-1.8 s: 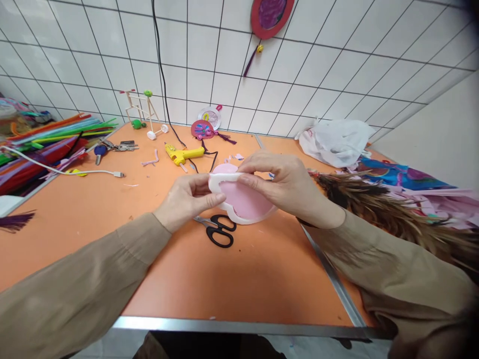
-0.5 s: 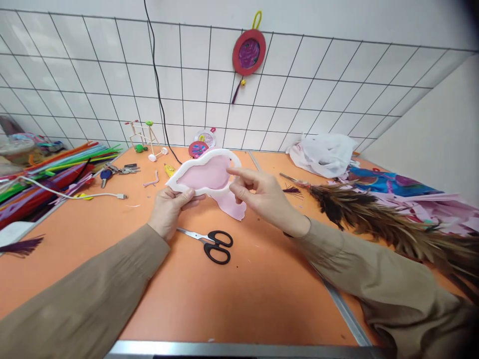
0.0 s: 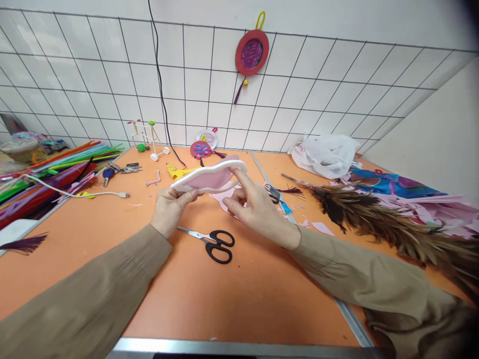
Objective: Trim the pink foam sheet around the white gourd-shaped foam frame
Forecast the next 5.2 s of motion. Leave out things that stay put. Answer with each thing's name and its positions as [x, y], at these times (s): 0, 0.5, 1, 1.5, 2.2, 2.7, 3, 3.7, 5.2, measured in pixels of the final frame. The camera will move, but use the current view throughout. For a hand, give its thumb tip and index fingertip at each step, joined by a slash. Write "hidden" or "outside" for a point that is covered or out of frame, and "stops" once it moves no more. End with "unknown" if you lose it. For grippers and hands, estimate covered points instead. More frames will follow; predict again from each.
white gourd-shaped foam frame with pink foam sheet: [210, 177] [216, 187] [224, 193] [210, 181] [214, 180] [209, 177] [205, 177] [209, 180] [224, 183]
left hand: [204, 190]/[199, 194] [202, 191]/[203, 189] [203, 197]/[210, 192] [208, 189]/[200, 192] [209, 194]/[203, 194] [205, 191]/[202, 191] [203, 189]/[199, 191] [188, 187]/[196, 181] [198, 181]/[208, 199]
right hand: [226, 199]/[222, 170] [219, 207]/[219, 179] [216, 210]/[218, 199] [223, 202]/[230, 204] [233, 187]/[238, 189] [239, 187]/[243, 193] [219, 248]/[211, 245] [213, 237]/[209, 233] [231, 190]/[246, 210]

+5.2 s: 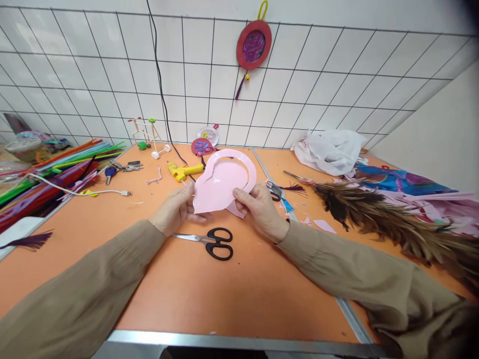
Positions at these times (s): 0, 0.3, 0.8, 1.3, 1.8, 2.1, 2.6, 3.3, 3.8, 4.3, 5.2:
left hand: [197, 180]/[208, 197] [209, 194]/[210, 206] [218, 208]/[216, 214] [220, 208]/[216, 213] [209, 191]/[207, 209] [209, 206]/[214, 194] [218, 212]/[220, 211] [201, 184]/[194, 189] [205, 186]/[197, 192] [212, 193]/[206, 198] [218, 212]/[218, 215]
right hand: [231, 189]/[247, 209] [230, 190]/[245, 209] [230, 192]/[241, 211] [227, 203]/[236, 210] [228, 202]/[237, 209] [229, 200]/[238, 209] [225, 201]/[239, 213] [245, 181]/[248, 197] [236, 190]/[233, 185] [222, 210]/[222, 184] unknown

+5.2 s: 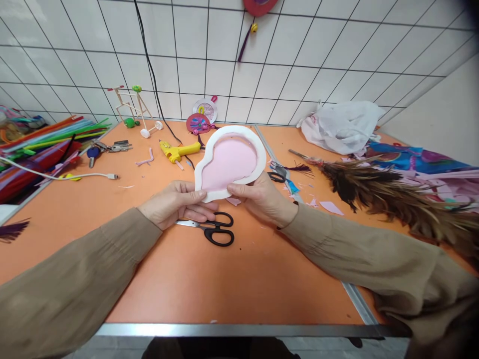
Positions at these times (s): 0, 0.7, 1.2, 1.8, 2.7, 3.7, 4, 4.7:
white gourd-shaped foam frame with pink foam sheet: [230, 163] [227, 161] [222, 162] [195, 154] [201, 159] [192, 143] [197, 148] [205, 157]
black-handled scissors: [206, 226] [206, 226] [206, 226] [205, 227] [244, 212] [255, 180] [250, 185] [240, 190]
left hand: [217, 195]/[216, 199] [219, 189]/[220, 195] [222, 201]/[223, 199] [206, 184]/[205, 185] [207, 189]/[207, 192] [199, 177]/[197, 182] [203, 180]/[198, 184] [204, 186]/[197, 191]

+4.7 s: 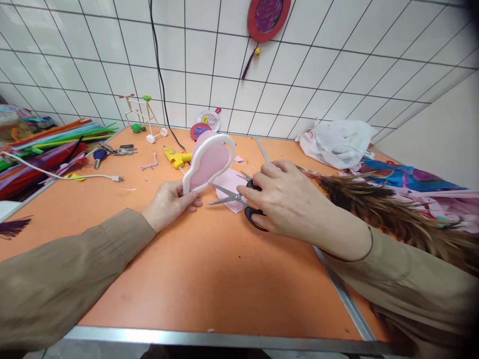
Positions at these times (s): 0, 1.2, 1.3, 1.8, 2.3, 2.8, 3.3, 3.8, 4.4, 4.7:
white gourd-shaped foam frame with pink foam sheet: [209, 165] [216, 168] [216, 167] [218, 169] [219, 170] [220, 170] [219, 171] [221, 171] [216, 167] [210, 165]
black-handled scissors: [241, 197] [247, 196] [248, 196] [249, 197] [250, 200] [250, 203] [250, 202] [250, 200] [247, 204] [242, 204]
right hand: [252, 204]/[251, 199] [259, 195]/[253, 194] [261, 195]/[253, 194] [264, 198]/[259, 199] [265, 202]/[263, 206] [272, 205]/[272, 210] [268, 204]/[270, 210] [267, 197]/[263, 204] [261, 211]/[266, 212] [253, 215]/[259, 213]

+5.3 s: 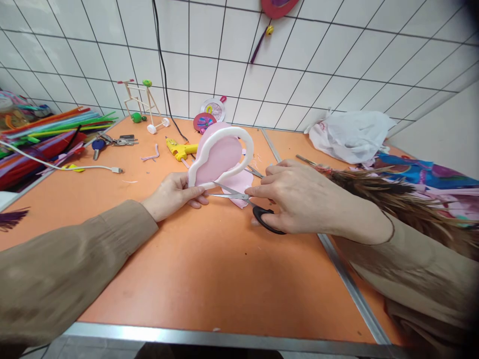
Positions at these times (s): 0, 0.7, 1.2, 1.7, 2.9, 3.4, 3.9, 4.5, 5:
white gourd-shaped foam frame with pink foam sheet: [220, 159] [222, 160] [223, 160] [223, 162] [223, 162] [225, 163] [224, 162] [227, 166] [228, 166]
right hand: [259, 209]/[261, 207] [257, 209]/[258, 208] [269, 204]/[274, 210] [272, 203]/[279, 207] [271, 196]/[267, 205] [266, 206]/[276, 211] [266, 206]/[277, 211] [269, 205]/[277, 212] [266, 210]/[280, 212]

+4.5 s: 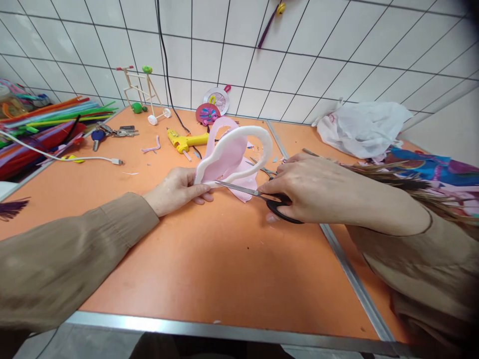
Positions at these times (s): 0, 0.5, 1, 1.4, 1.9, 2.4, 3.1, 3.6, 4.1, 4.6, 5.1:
right hand: [274, 200]/[282, 206] [271, 204]/[285, 207] [266, 215]/[289, 209] [266, 211]/[280, 211] [268, 208]/[283, 209] [264, 205]/[279, 206] [261, 204]/[265, 203] [268, 194]/[257, 198] unknown

